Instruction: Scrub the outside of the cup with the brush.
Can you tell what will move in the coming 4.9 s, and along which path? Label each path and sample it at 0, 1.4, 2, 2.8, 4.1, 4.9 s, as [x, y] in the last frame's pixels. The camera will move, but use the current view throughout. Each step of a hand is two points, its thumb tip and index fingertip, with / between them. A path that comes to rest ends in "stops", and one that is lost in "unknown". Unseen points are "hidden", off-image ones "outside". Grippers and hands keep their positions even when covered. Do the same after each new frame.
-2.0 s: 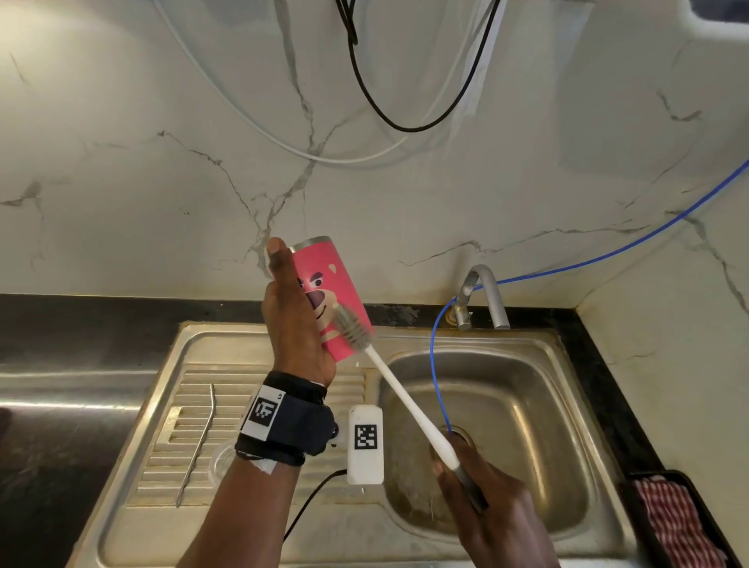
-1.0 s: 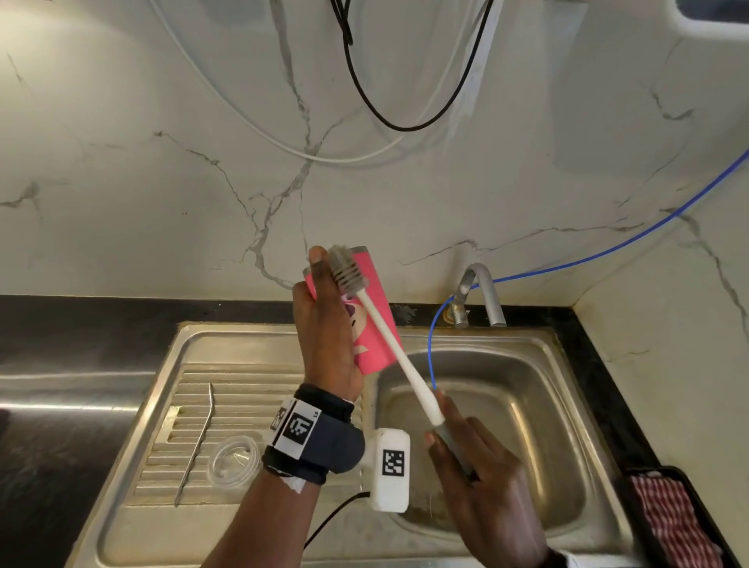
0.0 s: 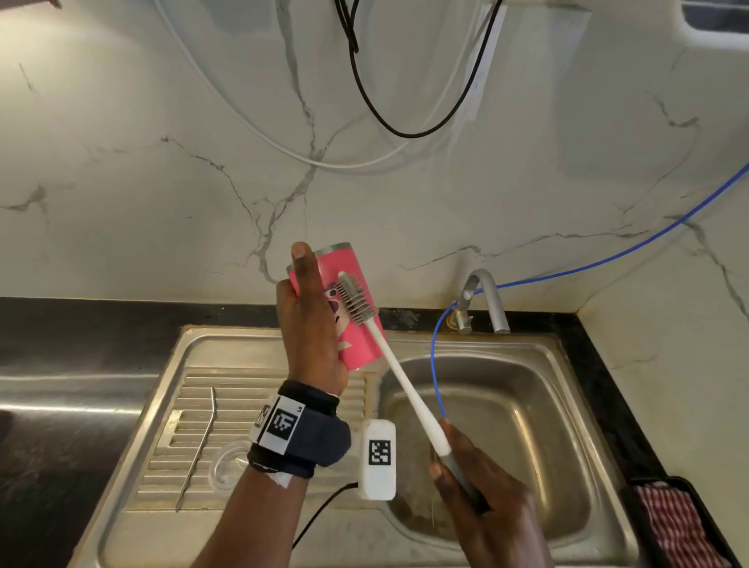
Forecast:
pink tumbler cup: [339, 307] [347, 315] [318, 301] [315, 298] [324, 297] [327, 305]
white and grey bottle brush: [410, 390] [398, 375] [396, 404] [405, 403] [406, 389] [407, 389]
left hand: [300, 251]/[321, 269] [307, 258]/[324, 280] [278, 252]/[293, 274] [266, 249]/[294, 268] [270, 251]/[300, 263] [292, 248]/[323, 266]

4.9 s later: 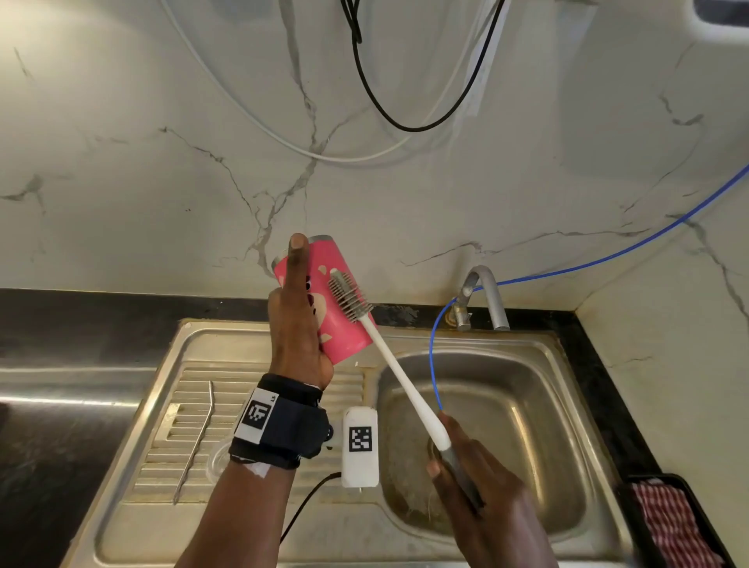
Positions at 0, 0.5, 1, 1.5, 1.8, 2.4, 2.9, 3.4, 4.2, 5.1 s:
pink tumbler cup: [326, 299] [363, 309] [358, 304] [340, 295] [356, 306] [350, 302] [361, 308] [338, 298] [327, 297] [332, 296]
white and grey bottle brush: [406, 384] [403, 335] [397, 348] [397, 378] [403, 350] [409, 357] [410, 336] [401, 374] [408, 391] [409, 409]
left hand: [292, 241]/[323, 259] [330, 242]/[343, 261] [322, 245]/[339, 262] [294, 239]/[324, 262] [310, 245]/[335, 259] [306, 242]/[332, 257] [318, 244]/[343, 258] [296, 241]/[316, 260] [281, 245]/[301, 265] [296, 237]/[316, 264]
right hand: [433, 476]/[441, 416] [423, 430]/[429, 372] [424, 441]/[424, 385] [429, 473]/[425, 414] [428, 444]/[431, 387] [428, 447]/[437, 386] [431, 432]/[440, 372] [430, 469]/[429, 413] [439, 487]/[436, 425] [430, 502]/[427, 442]

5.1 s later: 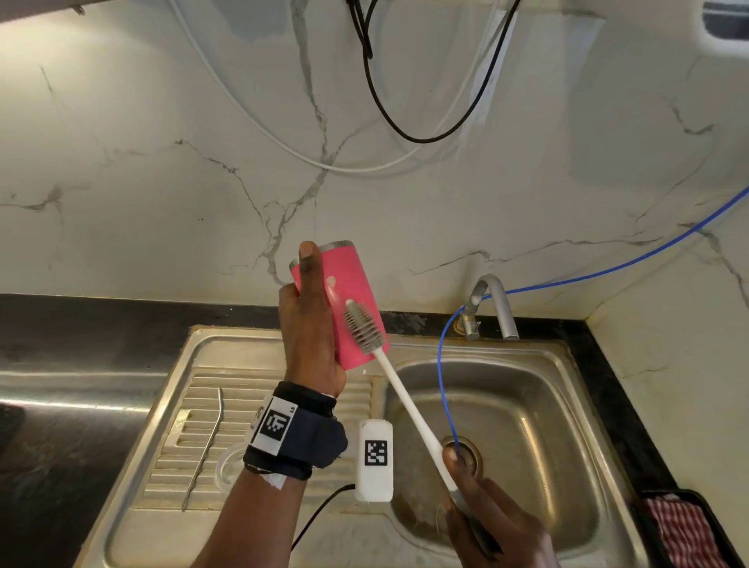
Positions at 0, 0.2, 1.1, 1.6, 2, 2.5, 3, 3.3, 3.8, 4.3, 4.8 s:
pink tumbler cup: [342, 306] [376, 321] [367, 324] [348, 324] [351, 325] [355, 327] [365, 323] [344, 313] [355, 317] [354, 314] [332, 300]
white and grey bottle brush: [418, 419] [417, 361] [417, 369] [409, 409] [411, 408] [415, 398] [414, 355] [417, 399] [417, 385] [417, 381] [423, 411]
left hand: [307, 248]/[326, 274] [347, 261]/[360, 282] [337, 258]/[340, 281] [318, 264]/[328, 287] [319, 266]/[335, 293] [325, 264]/[337, 289] [331, 255]/[343, 280] [318, 246]/[331, 281] [333, 261]/[329, 288] [329, 255]/[327, 285] [306, 240]/[314, 272]
right hand: [440, 515]/[437, 453] [437, 454]/[445, 390] [432, 469]/[438, 409] [418, 487]/[432, 424] [432, 502]/[430, 446] [432, 485]/[438, 428] [428, 444]/[439, 388] [435, 487]/[442, 427] [440, 475]/[444, 415] [440, 475]/[442, 415] [448, 496]/[447, 444]

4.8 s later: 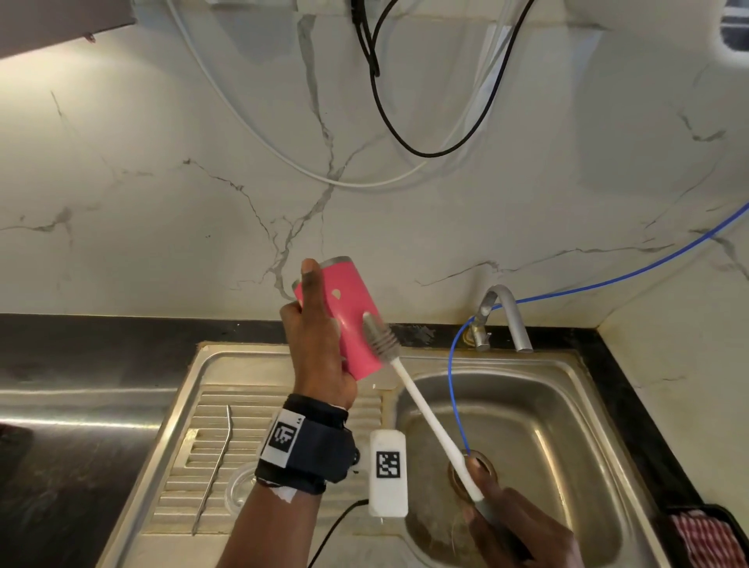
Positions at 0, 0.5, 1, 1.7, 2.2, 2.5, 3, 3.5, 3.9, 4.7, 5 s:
pink tumbler cup: [344, 319] [339, 320] [340, 320] [355, 330] [375, 341] [370, 341] [392, 354] [382, 335] [383, 346] [372, 353] [363, 350]
white and grey bottle brush: [440, 432] [428, 433] [422, 420] [435, 416] [424, 381] [432, 403] [441, 387] [435, 391] [437, 419] [442, 442] [453, 460]
left hand: [318, 260]/[324, 289] [315, 270]/[310, 303] [310, 272]/[310, 300] [320, 281]/[339, 295] [345, 276]/[357, 292] [339, 274]/[354, 296] [372, 284]/[387, 311] [354, 271]/[370, 291] [352, 281]/[365, 302] [326, 299]/[344, 315] [319, 293]/[337, 308]
right hand: [470, 522]/[467, 467] [460, 517]/[448, 461] [461, 512]/[448, 455] [463, 509]/[463, 452] [450, 481]/[452, 417] [456, 495]/[462, 430] [455, 490]/[464, 431] [451, 490]/[460, 434] [462, 532]/[467, 465] [476, 546]/[480, 482] [487, 558]/[484, 497]

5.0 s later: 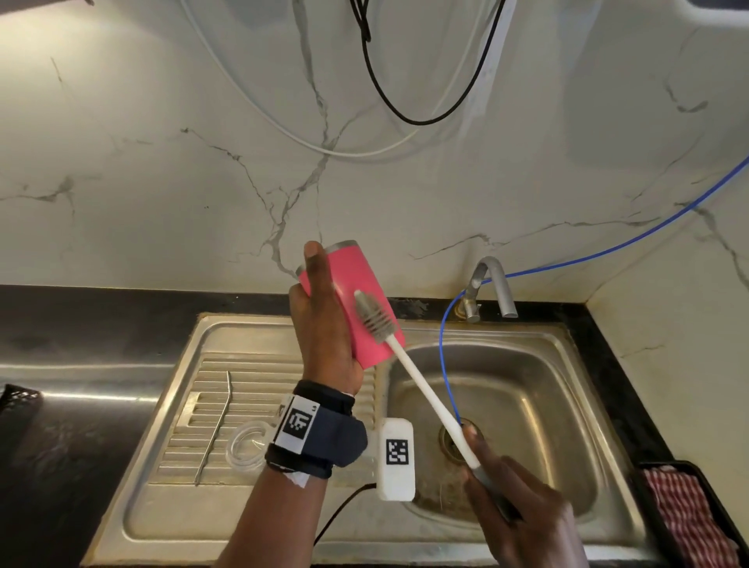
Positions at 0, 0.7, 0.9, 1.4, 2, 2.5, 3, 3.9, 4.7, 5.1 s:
pink tumbler cup: [353, 305] [351, 282] [374, 291] [372, 294] [377, 298] [389, 304] [396, 308] [348, 287] [337, 280] [332, 278]
white and grey bottle brush: [434, 401] [428, 383] [421, 347] [424, 345] [431, 351] [436, 336] [437, 334] [427, 383] [433, 396] [431, 388]
left hand: [312, 246]/[330, 268] [321, 216]/[330, 255] [343, 232]/[352, 259] [334, 230]/[347, 254] [342, 234]/[355, 257] [354, 237]/[365, 259] [368, 237]/[377, 265] [310, 240]/[318, 263] [292, 234]/[310, 256] [285, 235]/[303, 254]
right hand: [462, 483]/[461, 430] [440, 464]/[416, 442] [438, 428]/[440, 376] [440, 430]/[448, 375] [449, 437]/[460, 378] [449, 420]/[471, 364] [447, 420]/[461, 370] [455, 462]/[456, 407] [461, 468]/[460, 411] [459, 469]/[463, 411]

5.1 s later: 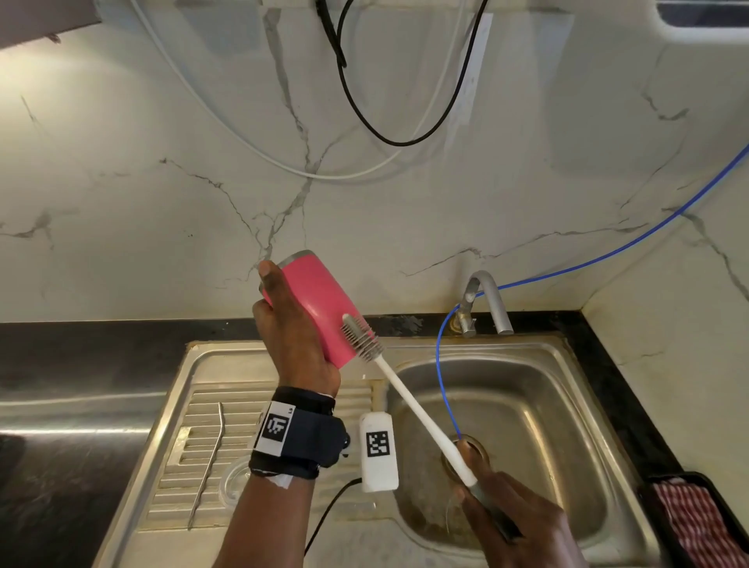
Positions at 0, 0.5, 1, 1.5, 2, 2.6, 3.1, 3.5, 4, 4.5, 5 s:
pink tumbler cup: [318, 308] [331, 318] [344, 314] [339, 316] [338, 317] [346, 323] [349, 321] [368, 332] [356, 325] [346, 314] [369, 338]
white and grey bottle brush: [427, 422] [423, 409] [419, 399] [424, 412] [419, 430] [418, 395] [431, 398] [416, 340] [414, 409] [433, 419] [447, 400]
left hand: [266, 269]/[289, 283] [303, 265]/[313, 290] [318, 267]/[331, 283] [302, 271]/[331, 279] [298, 270]/[324, 284] [301, 277]/[338, 286] [298, 276]/[335, 282] [322, 278]/[362, 291] [301, 299]/[362, 306] [299, 291]/[353, 292] [325, 310]/[381, 306]
right hand: [461, 508]/[461, 447] [451, 492]/[454, 432] [453, 485]/[453, 420] [456, 499]/[454, 434] [454, 509]/[446, 443] [452, 484]/[450, 420] [461, 493]/[461, 429] [439, 427]/[444, 371] [448, 471]/[450, 421] [462, 478]/[462, 432] [475, 473]/[478, 426]

